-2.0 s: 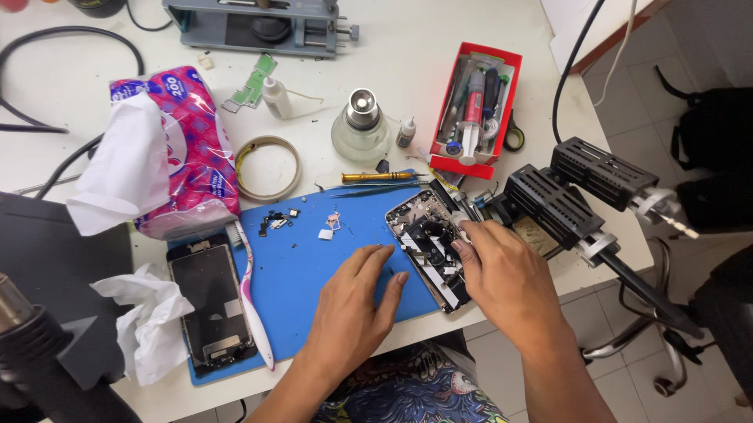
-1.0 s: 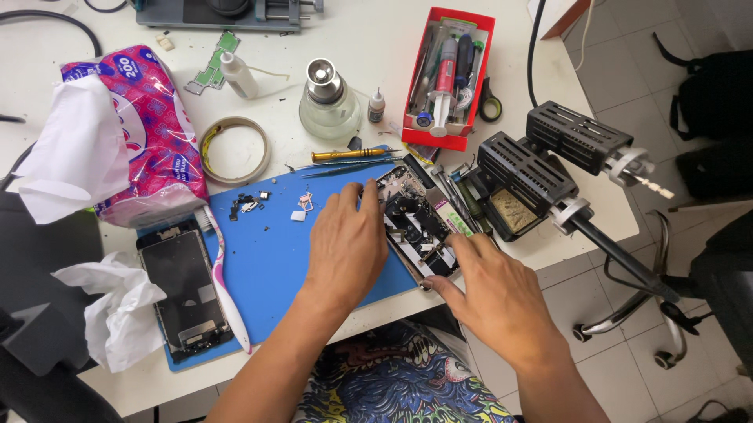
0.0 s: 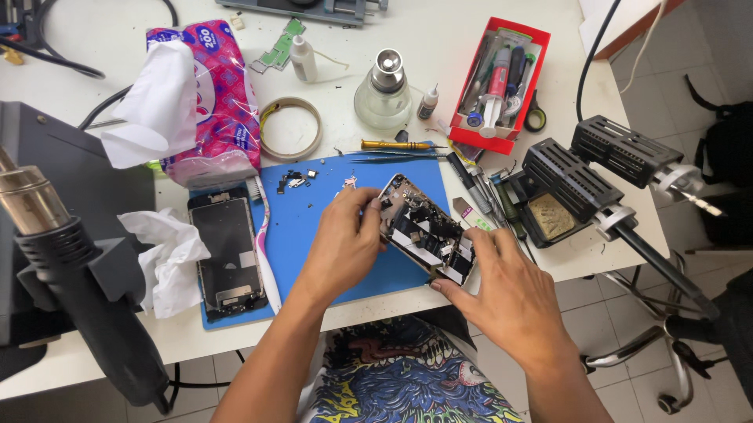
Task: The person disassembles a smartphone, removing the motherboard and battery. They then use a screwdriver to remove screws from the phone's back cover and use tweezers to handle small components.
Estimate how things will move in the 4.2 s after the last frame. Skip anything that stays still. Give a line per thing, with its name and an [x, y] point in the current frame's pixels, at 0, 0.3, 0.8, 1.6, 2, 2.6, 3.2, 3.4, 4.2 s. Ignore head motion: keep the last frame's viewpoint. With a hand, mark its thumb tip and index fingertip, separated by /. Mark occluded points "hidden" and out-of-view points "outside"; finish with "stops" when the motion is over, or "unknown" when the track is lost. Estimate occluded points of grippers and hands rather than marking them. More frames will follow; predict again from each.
rose-gold phone back housing: [424, 230] [375, 243] [353, 248] [351, 247] [352, 247] [361, 247] stops
black charging-port flex assembly: [421, 223] [421, 223] [359, 241] stops
left hand: [374, 201]/[390, 203] [317, 227]/[331, 220] [304, 251]/[318, 244] [314, 239]/[308, 231] [318, 240]/[312, 232] [316, 245]/[318, 238] [323, 250]/[330, 251] [319, 249]/[329, 252] [310, 230]/[316, 222]
right hand: [439, 284]/[468, 237] [398, 289]/[396, 240] [371, 286]/[366, 268] [372, 256]/[372, 257] [371, 253]/[371, 252] [381, 275]/[374, 237] [375, 277]/[361, 233] [374, 266]/[365, 230] [377, 250]/[376, 240]

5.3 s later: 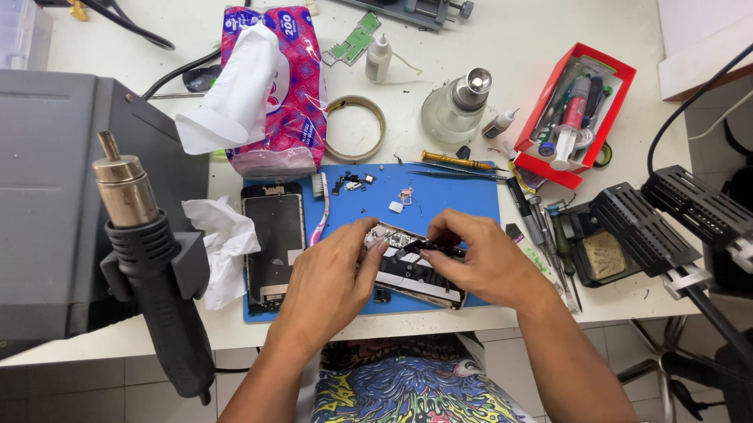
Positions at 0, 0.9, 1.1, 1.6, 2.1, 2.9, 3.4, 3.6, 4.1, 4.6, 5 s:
black charging-port flex assembly: [433, 247] [480, 198] stops
phone motherboard: hidden [423, 243] [423, 243] [423, 243] [423, 243] [418, 244] [422, 257] [417, 258] [458, 243] [471, 205] [471, 205]
left hand: [381, 244]/[377, 223] [389, 244]/[380, 222] [379, 242]/[374, 220] [375, 247]/[370, 224] [380, 249]/[370, 225] [380, 247]/[371, 225] [382, 250]/[372, 224] [383, 253]/[373, 227] [375, 248]/[367, 223] [366, 240]/[362, 222] [364, 244]/[359, 221]
right hand: [430, 255]/[429, 244] [487, 201]/[493, 180] [494, 197]/[496, 177] [425, 256]/[432, 240] [481, 205]/[481, 199] [440, 275]/[442, 237] [437, 270]/[450, 218] [431, 274]/[434, 253] [477, 262]/[483, 245] [434, 262]/[433, 250] [382, 296]/[392, 299]

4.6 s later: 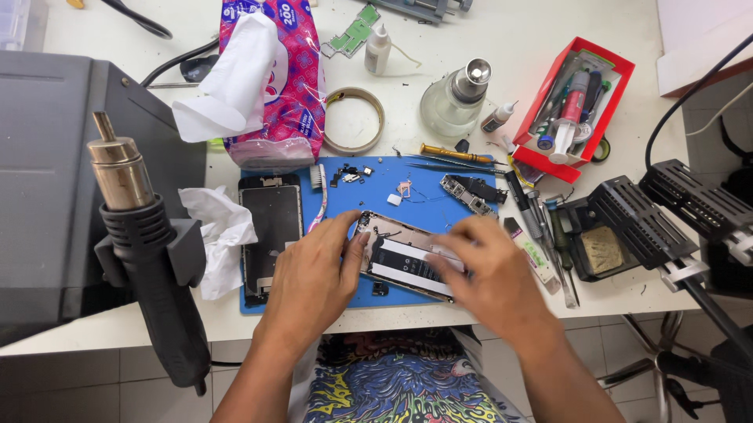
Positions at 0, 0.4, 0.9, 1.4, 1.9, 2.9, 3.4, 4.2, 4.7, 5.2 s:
left hand: [363, 233]/[360, 215] [362, 237]/[356, 214] [374, 240]/[363, 217] [375, 238]/[363, 214] [411, 247]/[400, 217] [395, 230]/[385, 202] [395, 233]/[386, 208] [394, 236]/[383, 209] stops
right hand: [432, 257]/[431, 244] [379, 291]/[390, 294] [387, 291]/[394, 295] [481, 213]/[485, 204] [466, 220]/[486, 202] [502, 208]/[499, 195] [492, 199]/[490, 191] [487, 211]/[484, 207] [484, 215]/[488, 211] [502, 212]/[505, 209]

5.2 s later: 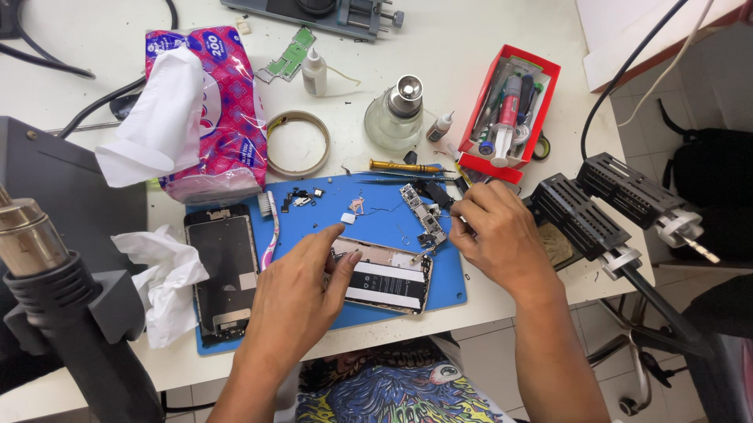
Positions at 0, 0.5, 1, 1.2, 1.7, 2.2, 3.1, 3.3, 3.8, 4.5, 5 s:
rose-gold phone back housing: [376, 275] [377, 276] [367, 281] [367, 281] [355, 274] [362, 280] [337, 272] [331, 271] [323, 274] [334, 274] [343, 276]
black battery with white strips: [384, 286] [384, 286] [384, 286] [384, 286] [371, 280] [418, 239] [435, 219] stops
left hand: [353, 257]/[343, 228] [356, 258]/[345, 227] [355, 246]/[367, 232] [318, 242]/[331, 236] [288, 238]/[301, 224] [313, 237]/[323, 226] [300, 241]/[311, 230] [293, 246]/[305, 233] [291, 248]/[300, 236] [296, 250]/[308, 238] [302, 248]/[313, 235]
right hand: [456, 216]/[458, 213] [470, 217]/[468, 214] [375, 243]/[373, 246] [361, 247]/[358, 240] [378, 295]/[386, 262] [419, 251]/[441, 241] [344, 260]/[343, 250] [341, 257]/[342, 259] [330, 277]/[327, 270] [344, 268]/[343, 259] [367, 241]/[365, 238]

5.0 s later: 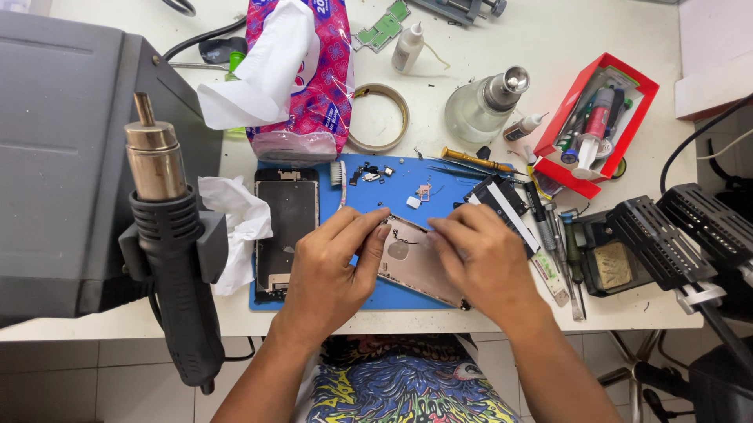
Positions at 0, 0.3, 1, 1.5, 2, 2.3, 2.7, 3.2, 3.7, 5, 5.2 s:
rose-gold phone back housing: [421, 261] [415, 259] [420, 263] [421, 260] [428, 263] [425, 263] [429, 265] [427, 264] [422, 263] [414, 284] [414, 284]
thin black flex cable: hidden hidden hidden hidden hidden [394, 236] [425, 243] [430, 241] [433, 243] [398, 239] [387, 233]
left hand: [383, 225]/[393, 214] [380, 228]/[391, 217] [384, 231]/[394, 220] [383, 231]/[395, 221] [377, 227]/[393, 216] [385, 230]/[398, 225] [416, 238]/[426, 235] [402, 231]/[390, 215] [376, 236]/[373, 214] [384, 240]/[385, 244] [379, 232]/[381, 238]
right hand: [431, 230]/[429, 227] [406, 244]/[405, 242] [427, 240]/[424, 235] [401, 258]/[405, 257] [446, 211]/[445, 203] [438, 242]/[433, 239] [425, 268]/[429, 237] [432, 246]/[430, 245] [439, 250]/[439, 246] [395, 251]/[370, 164] [394, 253]/[367, 181]

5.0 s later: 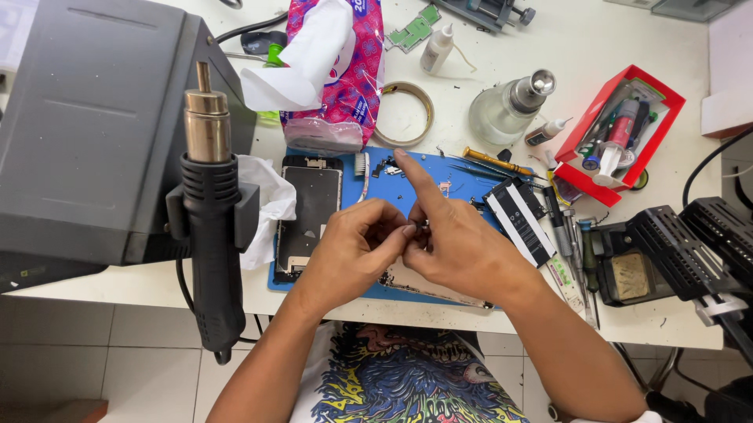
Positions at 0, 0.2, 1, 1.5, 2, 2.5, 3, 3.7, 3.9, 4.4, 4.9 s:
thin black flex cable: [419, 228] [409, 222] [409, 247] [408, 247] [405, 242] stops
left hand: [405, 228]/[406, 232] [401, 220]/[402, 226] [386, 222]/[391, 200] [381, 244]/[387, 237] [378, 250]/[389, 237] [380, 252]/[388, 241] [378, 251]/[386, 239] [395, 268]/[395, 246] [378, 255]/[386, 234] stops
right hand: [416, 239]/[397, 153] [414, 243]/[392, 170] [433, 245]/[422, 239] [430, 245]/[423, 245] [423, 239]/[417, 235] [422, 234]/[417, 232] [421, 234]/[417, 231] [419, 238]/[415, 241] [419, 239]/[413, 242] [406, 254]/[396, 246] [407, 252]/[400, 247]

